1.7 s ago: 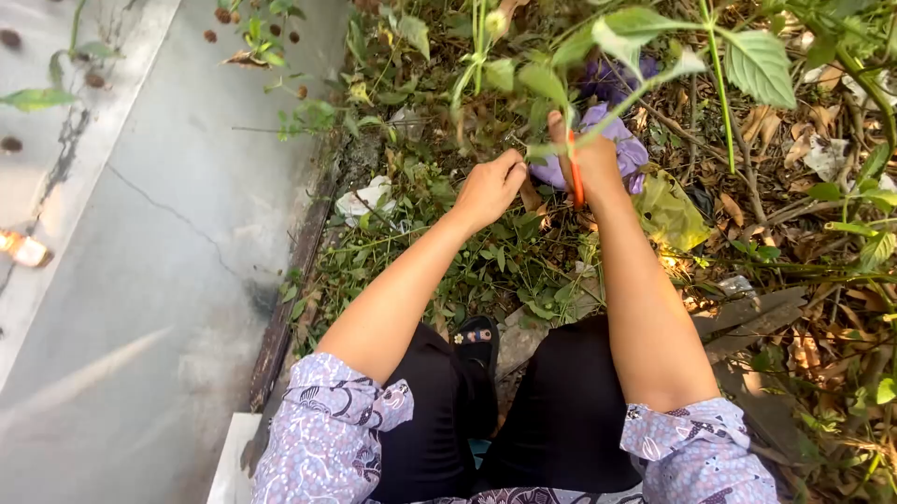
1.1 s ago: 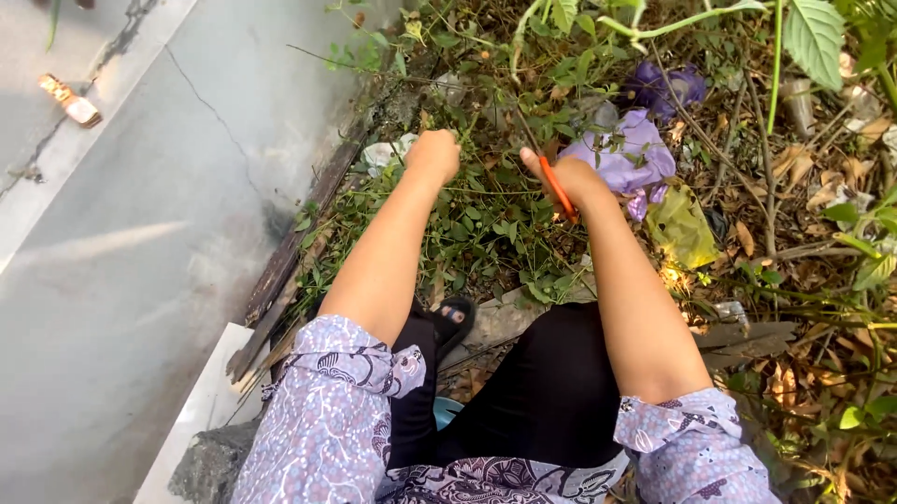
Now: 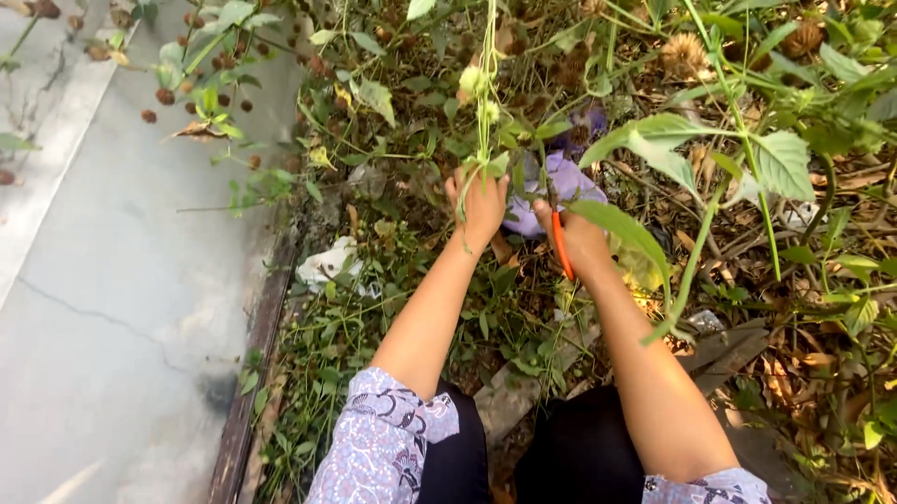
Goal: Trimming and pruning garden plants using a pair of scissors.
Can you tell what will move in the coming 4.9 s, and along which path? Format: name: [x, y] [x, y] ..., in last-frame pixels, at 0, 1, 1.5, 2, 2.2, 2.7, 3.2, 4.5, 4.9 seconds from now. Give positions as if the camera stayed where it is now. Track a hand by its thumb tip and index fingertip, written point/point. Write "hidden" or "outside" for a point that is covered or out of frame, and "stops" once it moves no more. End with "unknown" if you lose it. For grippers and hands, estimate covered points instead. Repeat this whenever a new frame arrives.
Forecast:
orange-handled scissors: [556, 227] [554, 200] [550, 215] [549, 262] [546, 272] [569, 299] [556, 314] [485, 323] [524, 366]
thin leafy stem: [493, 161] [502, 181] [506, 187] [471, 278] [463, 290] hidden hidden hidden hidden
left hand: [504, 177]/[490, 173] [511, 205]/[509, 206] [502, 209]/[500, 210] [425, 293]/[423, 291] [404, 307]/[388, 299] [475, 287]/[464, 263] [502, 265]/[499, 256] [463, 304]/[459, 301] [537, 263]/[529, 266]
right hand: [536, 203]/[559, 242] [542, 190]/[544, 201] [536, 185]/[547, 230] [522, 247]/[564, 289] [517, 258]/[560, 298] [539, 282]/[585, 328] [524, 298]/[571, 335] [473, 302]/[484, 342] [512, 342]/[508, 370]

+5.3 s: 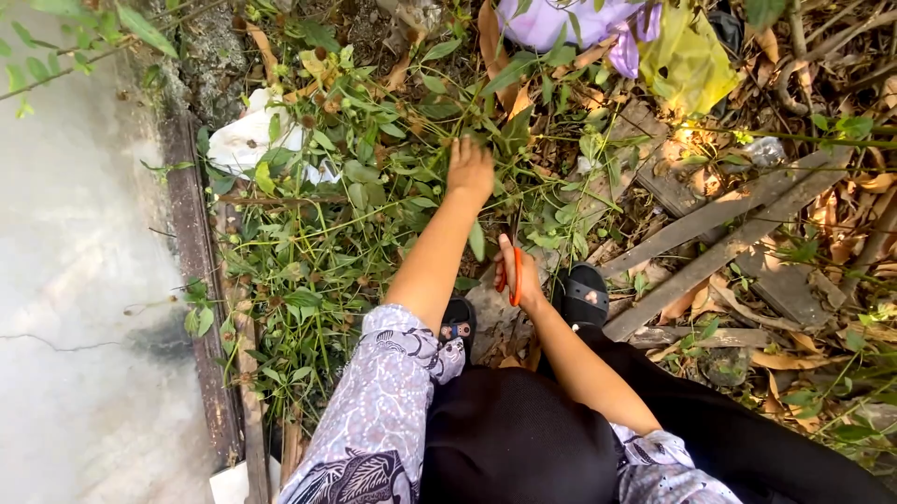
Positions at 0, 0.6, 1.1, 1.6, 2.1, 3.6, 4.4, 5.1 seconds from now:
orange-handled scissors: [514, 260] [496, 257] [451, 257] [452, 259] [453, 248] [467, 218] [537, 253] [535, 221]
leafy sprig with seed heads: [413, 147] [347, 172] [301, 209] [299, 206] [299, 201] hidden hidden hidden
left hand: [482, 170]/[489, 148] [449, 197]/[455, 192] [424, 229]/[421, 231] [429, 227]/[426, 226] [435, 222]/[430, 226] [454, 135]/[454, 112] [493, 201]/[491, 193] [496, 202]/[498, 202]
right hand: [503, 236]/[497, 262] [481, 230]/[481, 260] [435, 229]/[444, 268] [437, 226]/[447, 265] [443, 218]/[445, 257] [436, 195]/[466, 232] [529, 209]/[517, 263] [524, 184]/[528, 230]

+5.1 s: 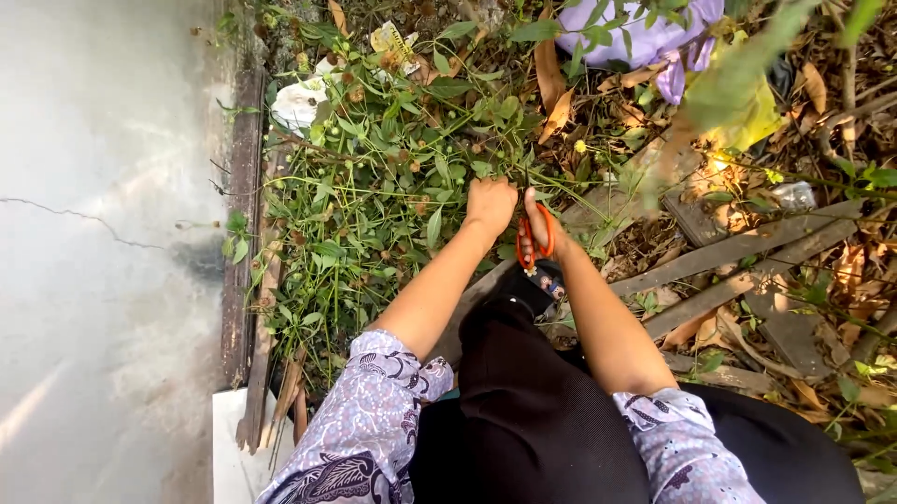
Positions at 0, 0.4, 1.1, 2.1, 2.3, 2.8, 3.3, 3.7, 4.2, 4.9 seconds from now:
orange-handled scissors: [534, 224] [539, 224] [448, 209] [424, 228] [417, 219] [403, 214] [403, 211] [390, 232] [420, 240] [355, 209]
left hand: [502, 199]/[504, 199] [465, 201]/[471, 198] [354, 204]/[357, 193] [365, 203]/[369, 196] [347, 196]/[357, 190] [365, 194]/[366, 194] [371, 231]/[364, 210] [383, 299]/[370, 280] [366, 280]/[352, 257] [308, 166]/[284, 146]
right hand: [531, 186]/[525, 231] [527, 193]/[526, 235] [418, 198]/[455, 228] [389, 214]/[434, 247] [382, 201]/[425, 237] [367, 197]/[411, 233] [359, 203]/[418, 227] [350, 246]/[431, 238] [380, 248]/[453, 248] [321, 180]/[358, 228]

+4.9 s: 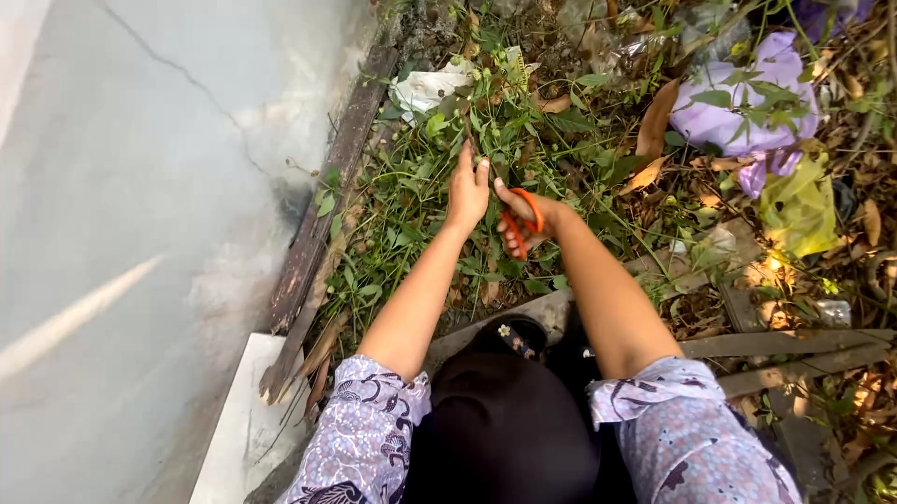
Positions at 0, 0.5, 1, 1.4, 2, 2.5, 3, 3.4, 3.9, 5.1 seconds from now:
orange-handled scissors: [513, 213] [513, 185] [511, 185] [520, 175] [538, 180] [513, 201] [478, 196] [535, 122] [618, 156] [680, 172]
thin brown twig: [468, 137] [484, 131] [476, 110] [434, 96] [446, 77] [466, 120] [415, 168] [421, 178] stops
left hand: [483, 160]/[468, 136] [491, 147]/[498, 149] [493, 138]/[499, 140] [460, 113]/[471, 118] [460, 125]/[468, 126] [464, 162]/[475, 158] [413, 215]/[408, 203] [481, 167]/[468, 172] [558, 207]/[539, 172] [558, 226]/[563, 202]
right hand: [496, 177]/[506, 230] [515, 155]/[489, 206] [509, 159]/[495, 206] [499, 165]/[504, 208] [511, 167]/[523, 215] [492, 179]/[506, 223] [459, 175]/[472, 193] [521, 133]/[550, 120] [590, 180]/[626, 162] [655, 195]/[665, 174]

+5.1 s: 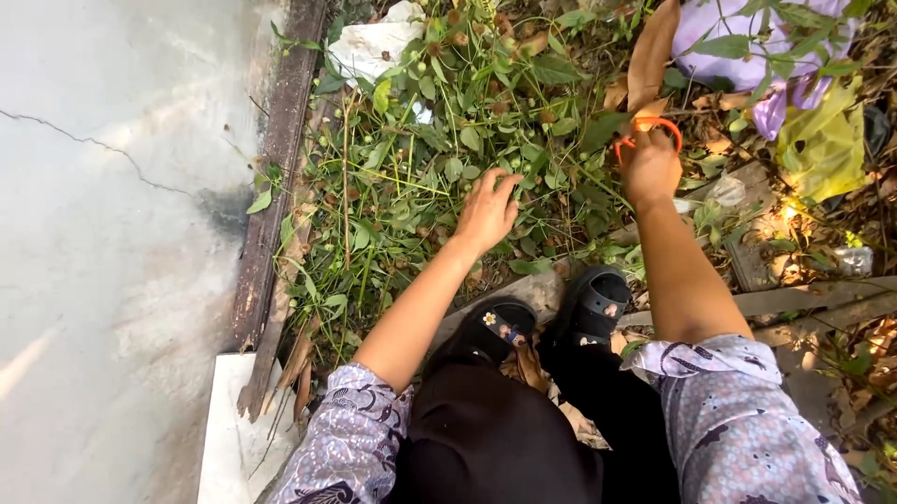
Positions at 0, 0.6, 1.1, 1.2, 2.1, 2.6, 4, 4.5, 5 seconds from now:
orange-handled scissors: [643, 136] [608, 162] stops
bunch of leafy green cuttings: [442, 154] [467, 134] [449, 127] [440, 128] [412, 140] [401, 141] [415, 131] [415, 142] [400, 153]
left hand: [514, 207]/[518, 178] [488, 202]/[475, 166] [497, 174]/[435, 116] [495, 186]/[418, 121] [363, 203]/[347, 170] [343, 184]/[341, 165] [332, 144]/[295, 129] [342, 124]/[342, 120] [408, 191]/[359, 131]
right hand: [623, 154]/[633, 129] [520, 180]/[538, 165] [483, 102]/[486, 100] [474, 94]/[470, 98] [479, 88]/[483, 84] [482, 107]/[481, 110] [607, 169]/[598, 166] [405, 275]/[411, 279] [406, 236]/[413, 226]

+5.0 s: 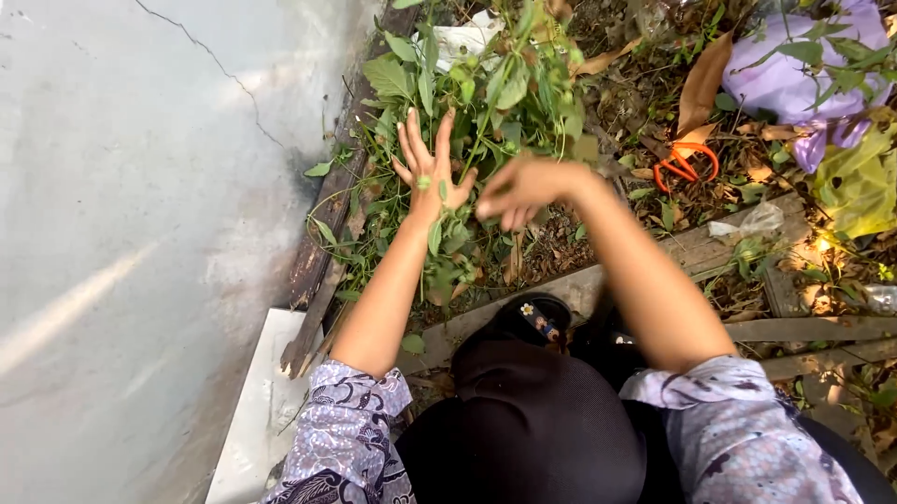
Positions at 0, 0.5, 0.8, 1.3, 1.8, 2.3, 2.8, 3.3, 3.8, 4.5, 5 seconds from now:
bunch of leafy green cuttings: [476, 140] [473, 150] [469, 158] [467, 159] [482, 167] [474, 164] [484, 163] [472, 161] [484, 158] stops
left hand: [476, 177]/[447, 113] [457, 166]/[435, 131] [455, 189]/[432, 140] [429, 155]/[428, 138] [430, 189]/[430, 138] [440, 177]/[430, 132] [439, 176]/[428, 134] [453, 145]/[424, 136] [480, 139]/[460, 110] [472, 133]/[446, 132] [468, 145]/[445, 132]
right hand: [480, 209]/[482, 206] [499, 160]/[526, 128] [484, 171]/[521, 150] [500, 153]/[527, 154] [654, 145]/[657, 135] [480, 160]/[496, 121] [545, 177]/[538, 163] [481, 144]/[487, 136] [495, 134]/[497, 133] [562, 98]/[571, 88] [553, 83]/[564, 72]

